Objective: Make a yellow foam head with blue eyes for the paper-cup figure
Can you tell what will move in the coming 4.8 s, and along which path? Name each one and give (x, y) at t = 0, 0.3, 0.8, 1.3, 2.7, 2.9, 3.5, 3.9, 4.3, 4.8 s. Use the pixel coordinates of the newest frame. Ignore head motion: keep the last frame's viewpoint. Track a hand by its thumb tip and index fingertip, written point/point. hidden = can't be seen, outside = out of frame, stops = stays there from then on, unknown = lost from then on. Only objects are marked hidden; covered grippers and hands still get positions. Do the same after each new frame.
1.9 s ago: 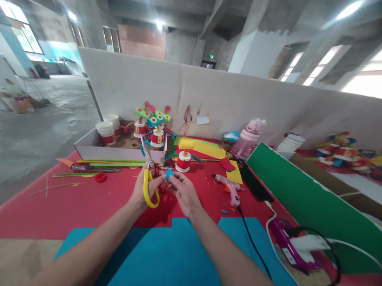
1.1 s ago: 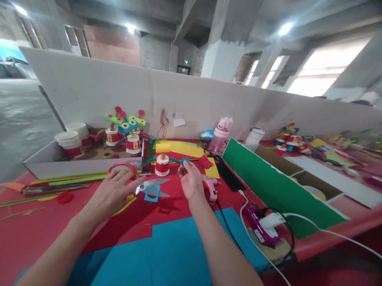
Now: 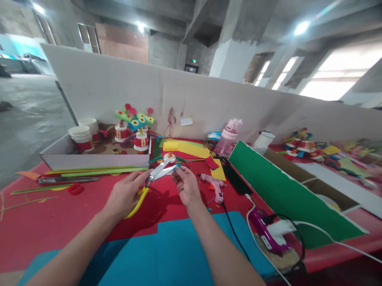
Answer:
left hand: (141, 187)/(151, 171) (145, 188)/(153, 173) (145, 189)/(154, 175) (147, 189)/(154, 176) (147, 190)/(154, 177) (147, 190)/(154, 178) (146, 191)/(154, 178) (146, 191)/(155, 178) (146, 191)/(154, 180) (146, 191)/(153, 181)

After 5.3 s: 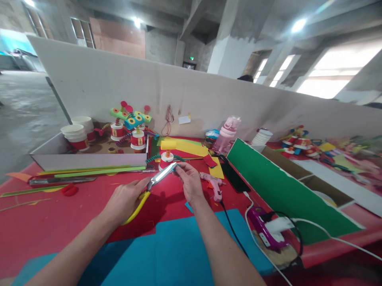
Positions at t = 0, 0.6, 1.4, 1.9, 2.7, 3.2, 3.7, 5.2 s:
yellow and red handled scissors: (152, 182) (152, 182) (137, 174) (135, 174) (154, 183) stops
small blue foam disc: (174, 168) (175, 169) (155, 185) (152, 185) (174, 168) stops
left hand: (144, 191)/(150, 183) (144, 192)/(150, 186) (151, 186)/(151, 176) (150, 185)/(148, 172) (147, 193)/(149, 188) (149, 193)/(149, 189) (149, 192)/(149, 189) (145, 196)/(149, 191)
right hand: (176, 166)/(175, 165) (177, 166)/(175, 164) (155, 182)/(156, 183) (156, 178)/(153, 183) (171, 170)/(175, 170) (169, 171)/(173, 171) (169, 172)/(173, 172) (172, 169)/(172, 169)

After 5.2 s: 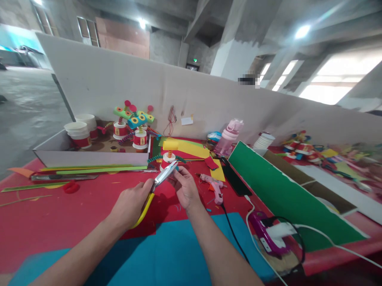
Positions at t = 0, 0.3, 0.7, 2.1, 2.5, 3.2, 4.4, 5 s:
yellow and red handled scissors: (155, 184) (155, 183) (155, 183) (142, 176) (136, 173) (155, 183) stops
small blue foam disc: (177, 168) (177, 168) (178, 168) (156, 189) (153, 184) (176, 170) stops
left hand: (147, 196)/(150, 191) (147, 196)/(150, 190) (147, 196)/(151, 191) (155, 190)/(152, 175) (153, 184)/(148, 173) (147, 192)/(151, 186) (149, 193)/(152, 189) (147, 195)/(152, 190)
right hand: (174, 170)/(175, 170) (175, 170)/(175, 169) (176, 170)/(176, 170) (152, 190)/(154, 193) (154, 182)/(154, 184) (175, 169)/(176, 169) stops

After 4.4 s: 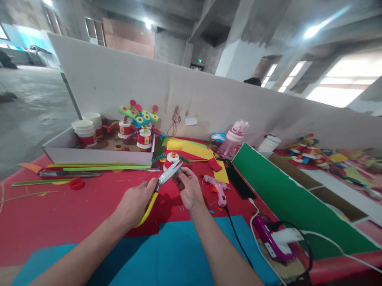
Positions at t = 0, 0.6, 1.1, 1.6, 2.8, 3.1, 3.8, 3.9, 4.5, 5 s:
yellow and red handled scissors: (159, 183) (160, 183) (160, 184) (147, 171) (140, 173) (152, 176) (159, 182) stops
small blue foam disc: (179, 171) (180, 169) (181, 169) (176, 174) (157, 184) (174, 171) (179, 172) stops
left hand: (152, 193)/(155, 188) (151, 195)/(155, 189) (152, 195)/(155, 191) (154, 184)/(152, 176) (155, 181)/(150, 172) (150, 188)/(154, 178) (151, 193)/(155, 187) stops
right hand: (178, 171)/(179, 170) (180, 171)/(180, 169) (180, 172)/(180, 171) (176, 174)/(176, 173) (156, 184)/(157, 185) (174, 172)/(175, 171) (177, 171)/(179, 171) stops

